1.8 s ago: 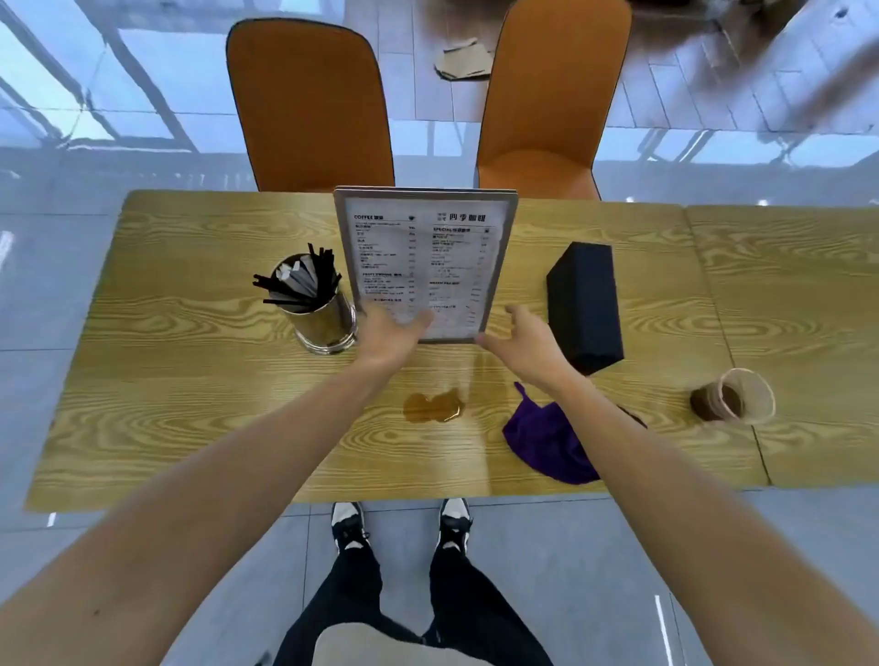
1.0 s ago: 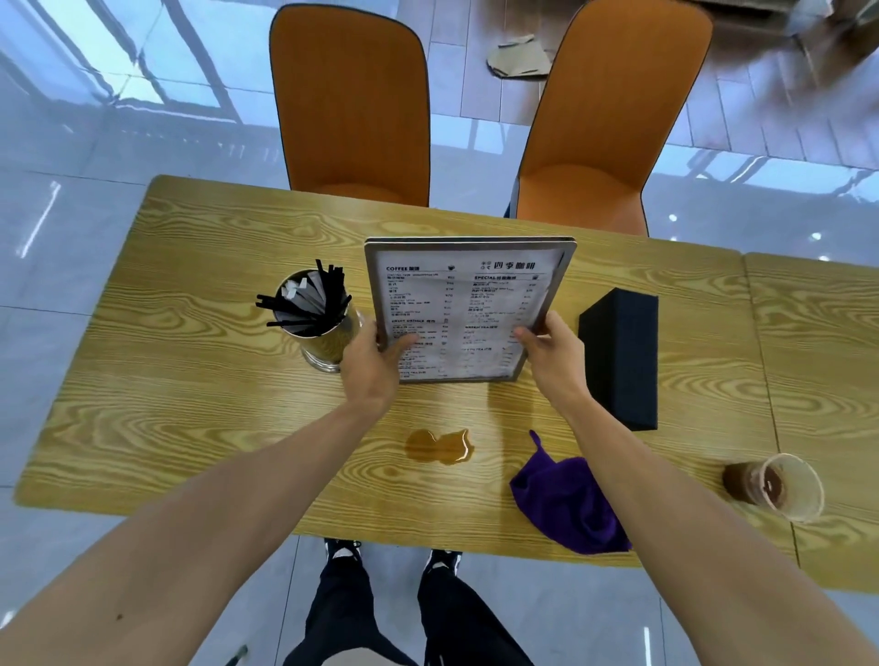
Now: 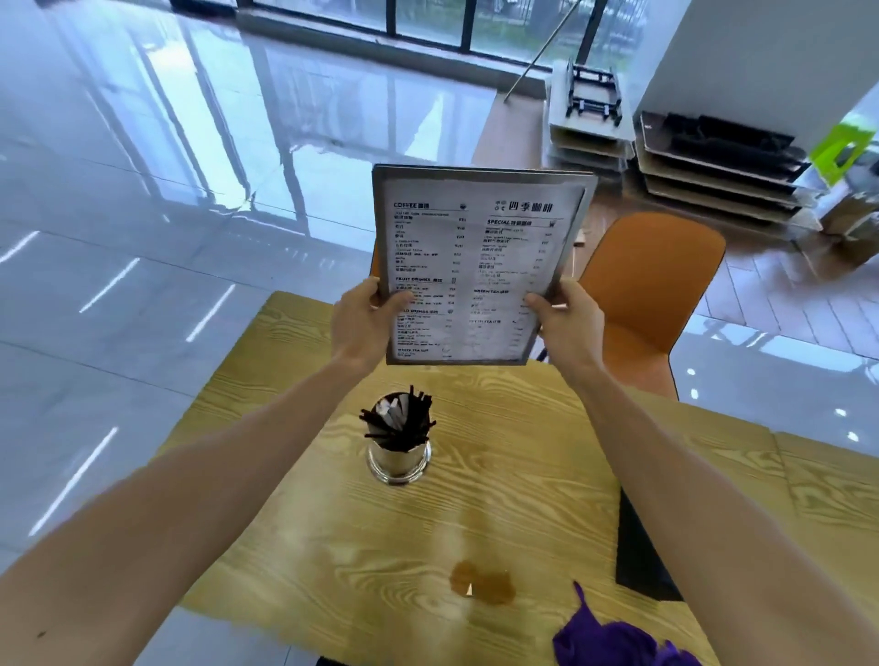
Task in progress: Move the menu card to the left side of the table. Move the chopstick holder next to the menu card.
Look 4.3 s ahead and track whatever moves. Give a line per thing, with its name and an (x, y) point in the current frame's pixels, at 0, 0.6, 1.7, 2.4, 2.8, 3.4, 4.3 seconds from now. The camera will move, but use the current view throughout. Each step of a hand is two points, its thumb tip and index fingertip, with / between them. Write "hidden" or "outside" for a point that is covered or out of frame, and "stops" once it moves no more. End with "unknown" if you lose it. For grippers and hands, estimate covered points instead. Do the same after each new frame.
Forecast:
framed menu card: (471, 265) (290, 301) (265, 297) stops
metal chopstick holder with black sticks: (398, 438) (398, 438) (398, 438) (398, 438) (401, 435) (324, 411) (187, 395)
left hand: (410, 292)/(401, 297) (244, 327)/(241, 330) (225, 326)/(223, 335) (348, 409)/(339, 360) (395, 470)/(386, 413) (325, 440)/(301, 392) (188, 411)/(157, 386)
right hand: (531, 297)/(536, 291) (346, 311)/(351, 312) (316, 297)/(319, 295) (398, 350)/(410, 319) (421, 455)/(437, 394) (299, 444)/(331, 386) (180, 424)/(194, 366)

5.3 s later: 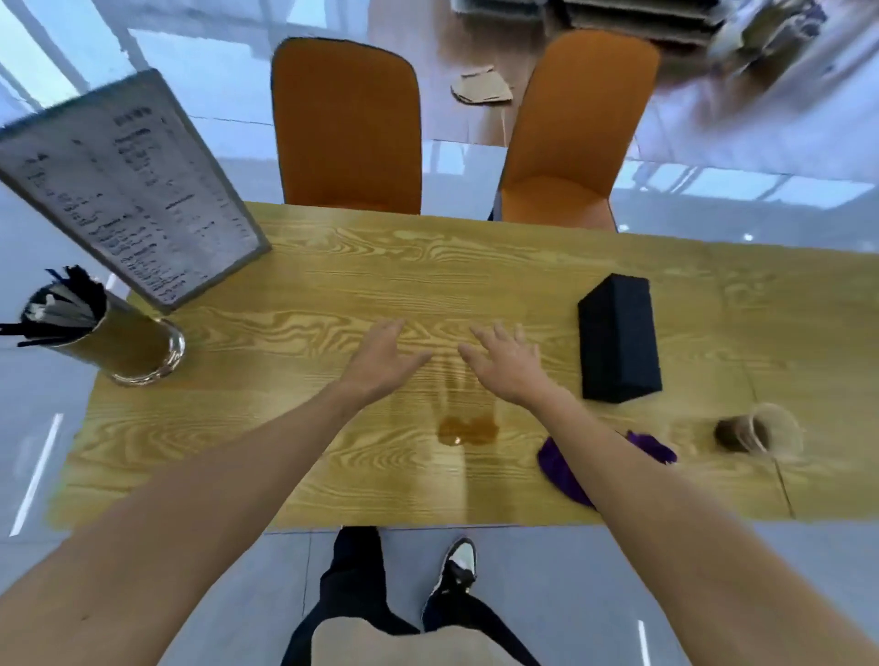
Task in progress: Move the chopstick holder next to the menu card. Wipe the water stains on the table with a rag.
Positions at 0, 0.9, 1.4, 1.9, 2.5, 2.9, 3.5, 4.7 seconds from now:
purple rag: (577, 464) (611, 463) (623, 472) (618, 451) (508, 456) (485, 441) (471, 416) (444, 381)
left hand: (433, 350)/(402, 320) (598, 469)/(587, 435) (624, 478)/(625, 468) (587, 405)/(579, 400) (497, 429)/(468, 429) (468, 457)/(461, 417) (458, 454)/(453, 410) (432, 429)/(425, 379)
right hand: (459, 345)/(471, 323) (612, 494)/(627, 467) (647, 473)/(647, 474) (619, 408)/(639, 427) (519, 419)/(549, 433) (510, 463)/(504, 432) (483, 451)/(484, 412) (458, 423)/(461, 386)

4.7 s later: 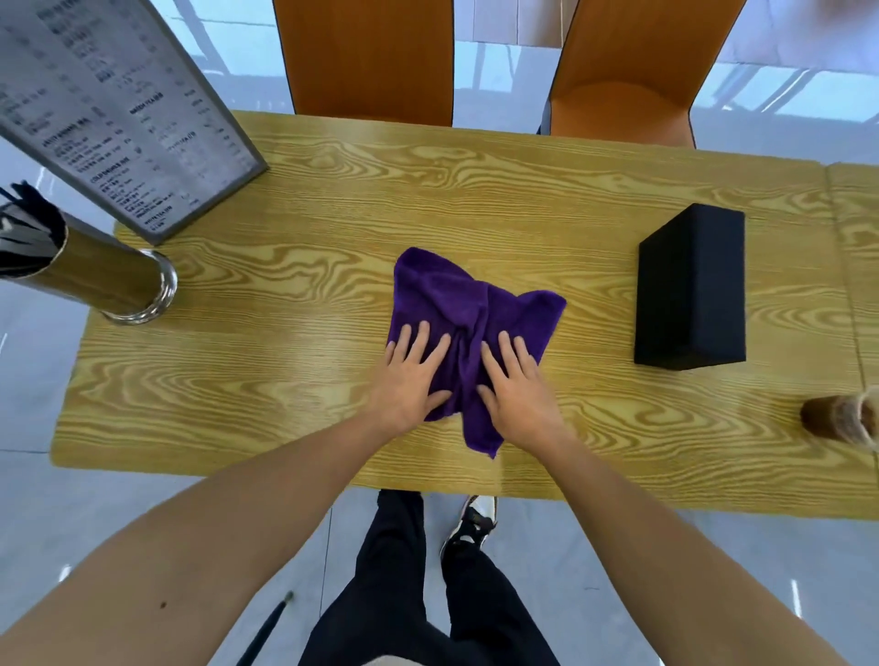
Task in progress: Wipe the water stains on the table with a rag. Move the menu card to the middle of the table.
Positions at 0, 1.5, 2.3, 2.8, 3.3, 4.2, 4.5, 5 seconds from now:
purple rag: (467, 334) (465, 254) (499, 355) (562, 438) (669, 422) (624, 420) stops
left hand: (449, 389)/(444, 331) (454, 292)/(450, 236) (461, 392)/(468, 374) (541, 467)/(546, 465) (658, 429)/(657, 392) (547, 379)/(529, 350) (421, 274)/(395, 245) (132, 64)/(26, 4)
right hand: (480, 384)/(486, 341) (473, 282)/(472, 247) (537, 410)/(524, 377) (654, 472)/(633, 459) (762, 447)/(758, 424) (573, 388)/(568, 359) (467, 293)/(472, 260) (198, 83)/outside

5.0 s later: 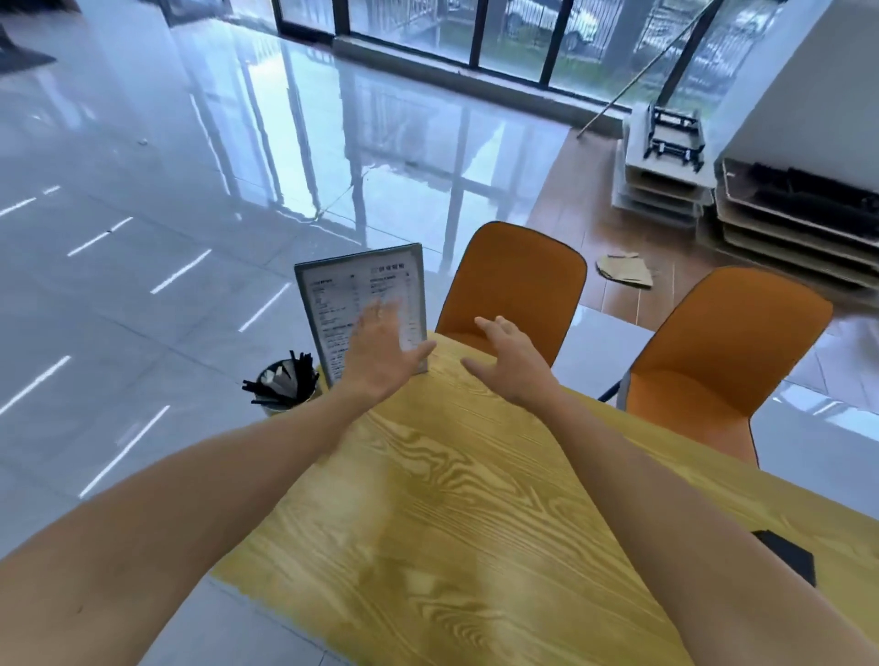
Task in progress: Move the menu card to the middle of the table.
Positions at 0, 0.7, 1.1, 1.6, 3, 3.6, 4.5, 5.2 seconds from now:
framed menu card: (363, 309) (363, 309) (377, 328) (418, 345) (624, 499) (628, 502) (640, 500) (640, 500)
left hand: (434, 340)/(394, 298) (357, 312)/(300, 304) (346, 323)/(323, 320) (383, 330)/(363, 323) (597, 482)/(580, 461) (598, 490)/(579, 463) (588, 511)/(562, 479) (452, 453)/(434, 398)
right hand: (463, 359)/(480, 317) (399, 312)/(426, 292) (402, 314)/(410, 300) (447, 337)/(457, 329) (679, 525)/(692, 515) (678, 526)/(695, 518) (644, 562)/(650, 553) (476, 467)/(482, 408)

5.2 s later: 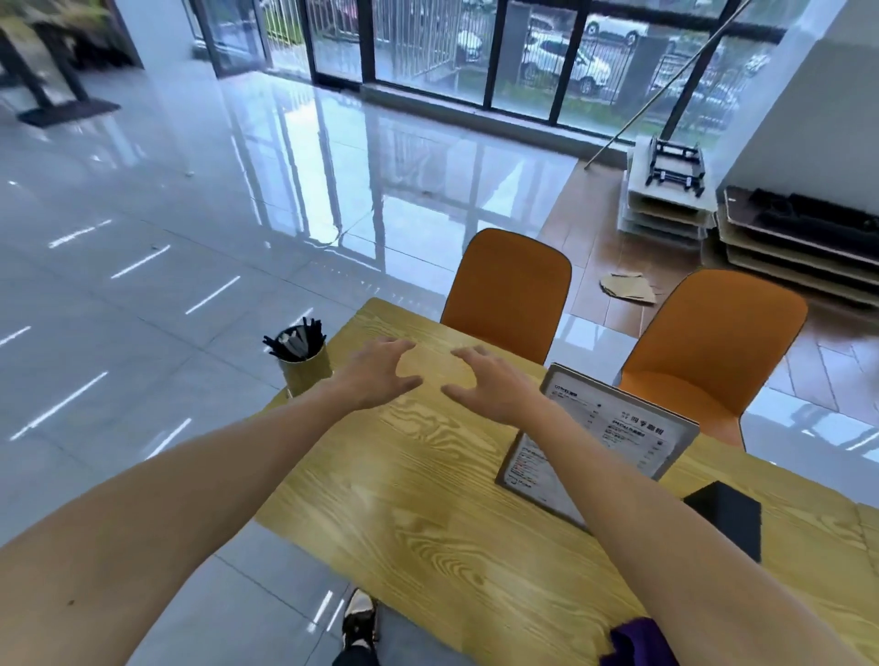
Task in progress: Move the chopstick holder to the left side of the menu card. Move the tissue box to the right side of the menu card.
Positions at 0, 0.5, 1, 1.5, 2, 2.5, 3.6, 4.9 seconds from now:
metal chopstick holder with black sticks: (304, 363) (304, 363) (304, 363) (316, 362) (403, 377) (468, 423) (481, 427) (486, 421)
left hand: (424, 378)/(413, 340) (321, 352)/(289, 284) (295, 373)/(255, 336) (311, 360)/(300, 340) (400, 384)/(386, 353) (466, 437)/(455, 400) (475, 440)/(462, 406) (704, 568)/(708, 509)
right hand: (441, 386)/(451, 347) (336, 356)/(377, 297) (303, 369)/(342, 326) (306, 368)/(326, 341) (396, 381)/(419, 355) (463, 432)/(484, 418) (502, 447)/(515, 431) (747, 550)/(769, 548)

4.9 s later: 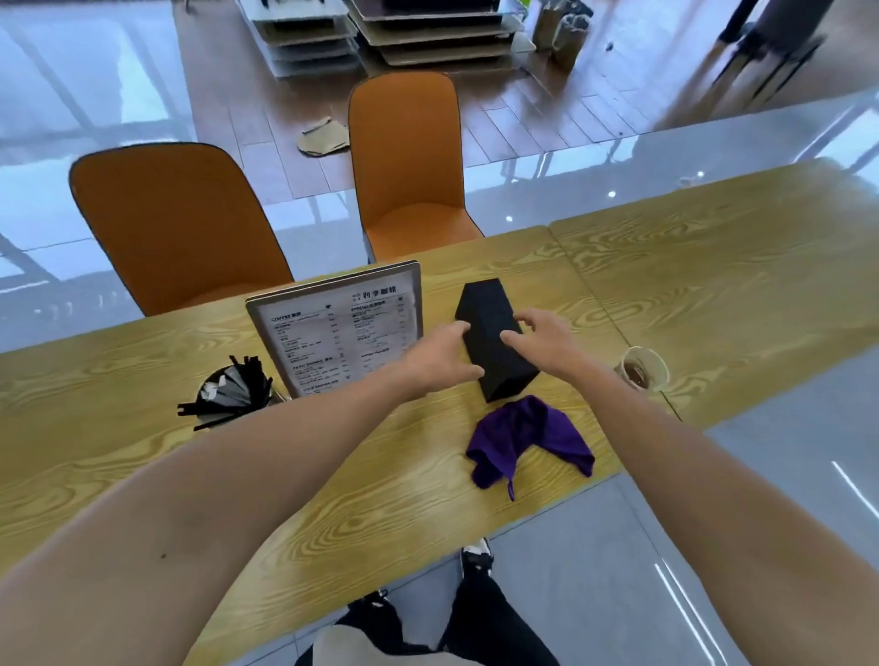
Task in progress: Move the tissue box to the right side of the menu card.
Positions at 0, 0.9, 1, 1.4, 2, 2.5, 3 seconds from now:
black tissue box: (493, 339) (491, 343) (491, 342) (498, 338) (489, 358) (482, 360) (469, 367)
left hand: (486, 371)/(467, 321) (505, 315)/(474, 272) (507, 316)/(476, 275) (499, 303)/(462, 294) (470, 378)/(451, 388) (455, 388)/(455, 403) (443, 398)/(443, 405)
right hand: (503, 332)/(515, 315) (513, 365)/(516, 352) (514, 366)/(516, 352) (534, 368)/(529, 337) (552, 374)/(524, 351) (538, 375)/(534, 337) (522, 380)/(520, 336)

